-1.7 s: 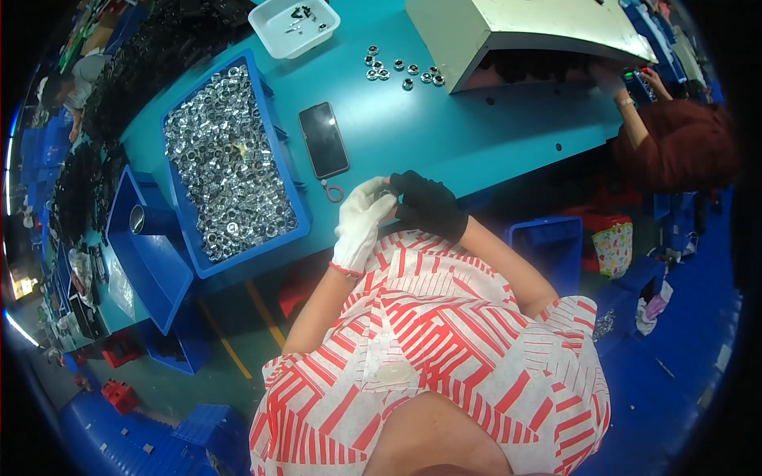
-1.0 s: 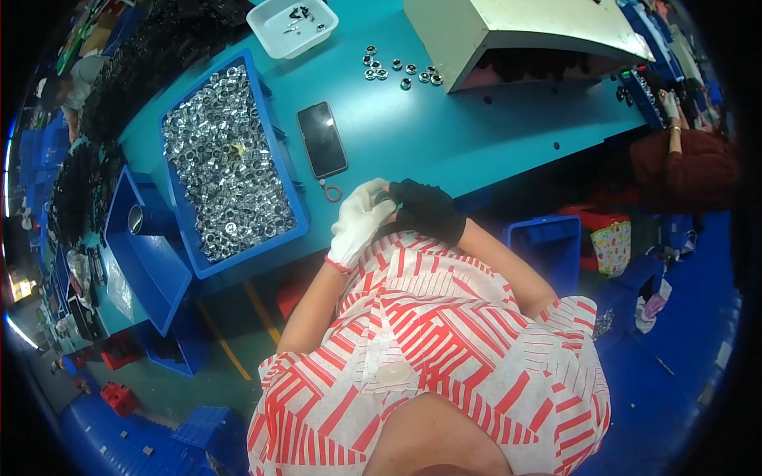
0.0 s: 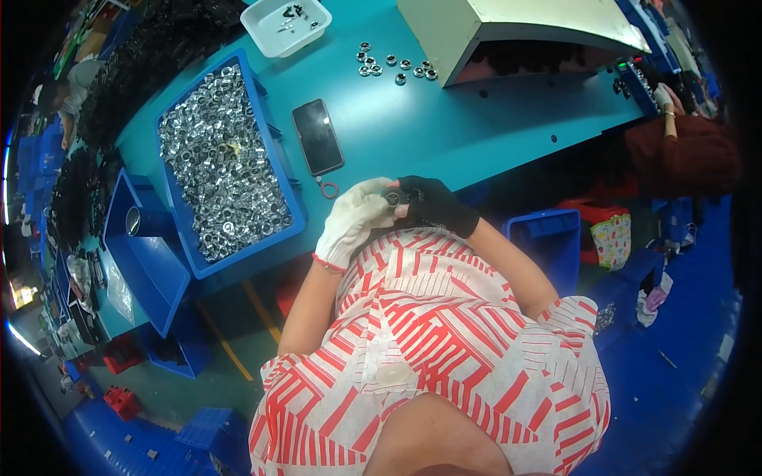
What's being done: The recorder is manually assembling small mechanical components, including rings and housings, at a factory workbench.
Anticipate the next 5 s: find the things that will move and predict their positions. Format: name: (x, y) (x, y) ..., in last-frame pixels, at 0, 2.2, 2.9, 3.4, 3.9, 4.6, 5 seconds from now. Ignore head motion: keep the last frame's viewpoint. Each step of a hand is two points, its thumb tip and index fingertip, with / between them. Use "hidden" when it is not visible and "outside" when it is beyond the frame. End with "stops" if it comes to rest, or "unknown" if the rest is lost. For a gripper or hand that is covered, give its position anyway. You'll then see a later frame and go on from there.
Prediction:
black rubber toy tire: hidden hidden (427, 171) (395, 189) (398, 192) (347, 185) (364, 186)
chrome wheel hub: (400, 79) (400, 79) (400, 79) (400, 79) (400, 79) (400, 95) (417, 124)
left hand: (387, 199)/(395, 186) (379, 213)/(373, 206) (402, 177)/(407, 177) (382, 191)/(388, 184) (390, 212)/(396, 184) (335, 190)/(343, 179) (354, 189)/(361, 178)
right hand: (400, 210)/(390, 190) (449, 69)/(450, 68) (445, 164)/(424, 166) (402, 205)/(398, 171) (398, 203)/(392, 182) (403, 96)/(405, 96) (419, 125)/(419, 120)

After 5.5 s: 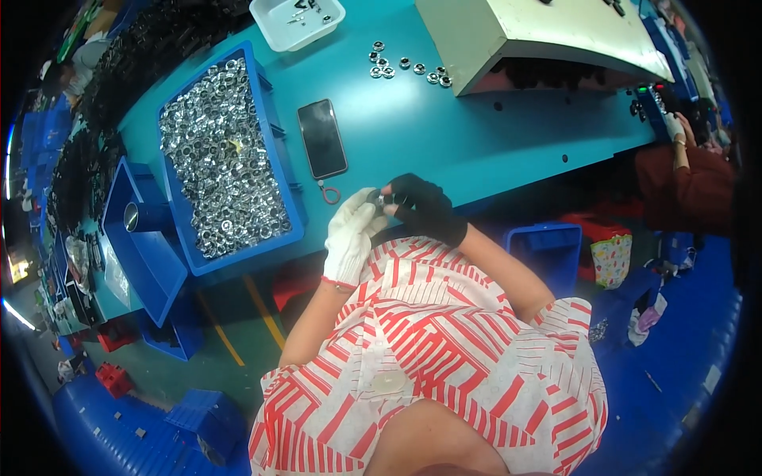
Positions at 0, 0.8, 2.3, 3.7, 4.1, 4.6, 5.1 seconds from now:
black rubber toy tire: (376, 199) (385, 202) (384, 193) (392, 196) (394, 198) (392, 203) (398, 203)
chrome wheel hub: (383, 199) hidden hidden hidden (395, 201) stops
left hand: (370, 205)/(376, 190) (395, 211)/(380, 187) (396, 197)/(394, 187) (395, 205)/(387, 184) (399, 207)/(393, 183) (398, 211)/(392, 183) (403, 215)/(404, 191)
right hand: (393, 206)/(391, 189) (392, 216)/(393, 197) (395, 209)/(393, 192) (397, 216)/(397, 197) (399, 217)/(397, 192) (398, 223)/(396, 201) (404, 220)/(403, 190)

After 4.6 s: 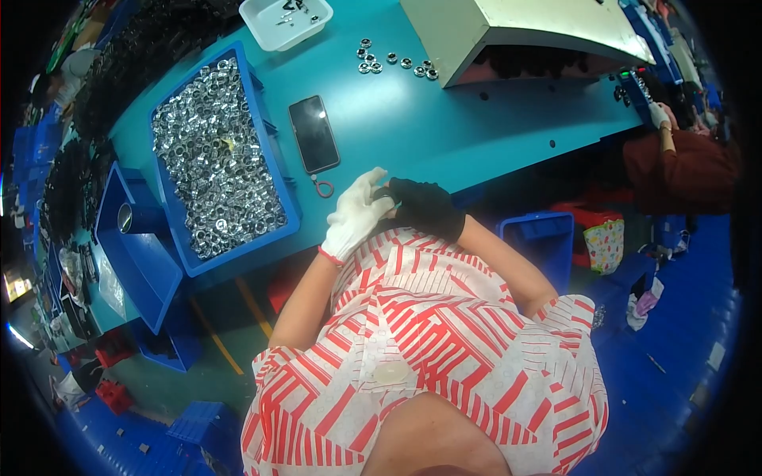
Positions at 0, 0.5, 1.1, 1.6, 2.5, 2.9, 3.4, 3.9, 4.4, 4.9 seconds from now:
black rubber toy tire: (385, 193) (391, 193) (397, 191) (439, 200) hidden hidden hidden hidden hidden hidden
chrome wheel hub: (389, 191) (391, 193) (397, 191) (439, 200) hidden hidden hidden hidden hidden hidden
black rubber toy tire: hidden hidden hidden hidden hidden hidden (418, 146) (384, 181) (382, 185) (380, 190)
left hand: (391, 200)/(384, 174) (396, 203)/(396, 181) (388, 193)/(390, 180) (392, 191)/(397, 186) (370, 198)/(372, 194) (350, 200)/(353, 193) (387, 171)/(391, 162) (372, 186)/(379, 173) (357, 189)/(355, 177) (361, 194)/(362, 182)
right hand: (392, 212)/(389, 191) (397, 209)/(395, 179) (400, 207)/(401, 175) (454, 193)/(433, 200) (471, 104)/(471, 101) (458, 69)/(460, 69) (420, 163)/(427, 129) (392, 198)/(390, 161) (397, 169)/(382, 184) (391, 172)/(379, 192)

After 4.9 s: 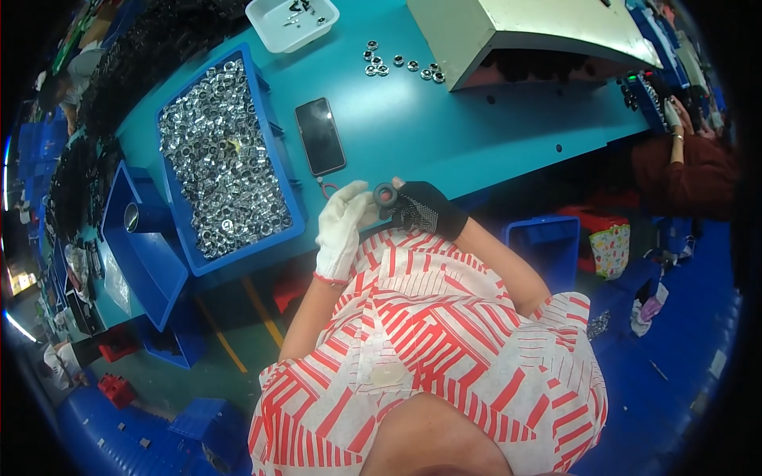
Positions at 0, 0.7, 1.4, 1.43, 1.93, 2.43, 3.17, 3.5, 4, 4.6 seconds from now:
black rubber toy tire: (385, 195) (349, 216) (379, 185) (381, 185) (388, 196) hidden hidden hidden hidden hidden
chrome wheel hub: (413, 65) (403, 113) (388, 185) (390, 186) (394, 201) hidden hidden hidden hidden hidden
left hand: (365, 199)/(367, 187) (345, 214)/(350, 204) (387, 192)/(388, 177) (390, 192)/(389, 177) (400, 206)/(388, 179) (400, 203)/(393, 185) (403, 186)/(403, 182) (406, 188)/(397, 176) (391, 185)/(390, 184) (400, 192)/(396, 176)
right hand: (396, 177)/(384, 196) (417, 73)/(416, 70) (394, 198)/(390, 182) (396, 199)/(392, 184) (398, 210)/(397, 191) (399, 210)/(398, 198) (405, 198)/(405, 177) (407, 193)/(406, 180) (401, 192)/(391, 169) (401, 198)/(398, 178)

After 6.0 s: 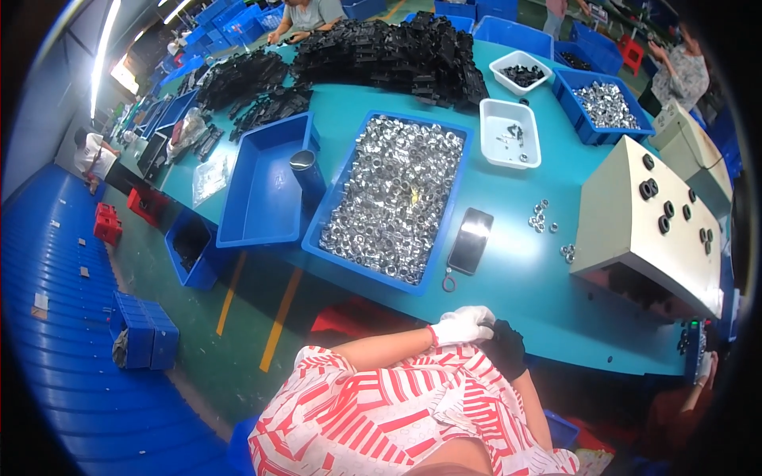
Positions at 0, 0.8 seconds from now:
left hand: (492, 331)/(492, 320) (492, 310)/(498, 305)
right hand: (483, 338)/(494, 325) (493, 319)/(501, 304)

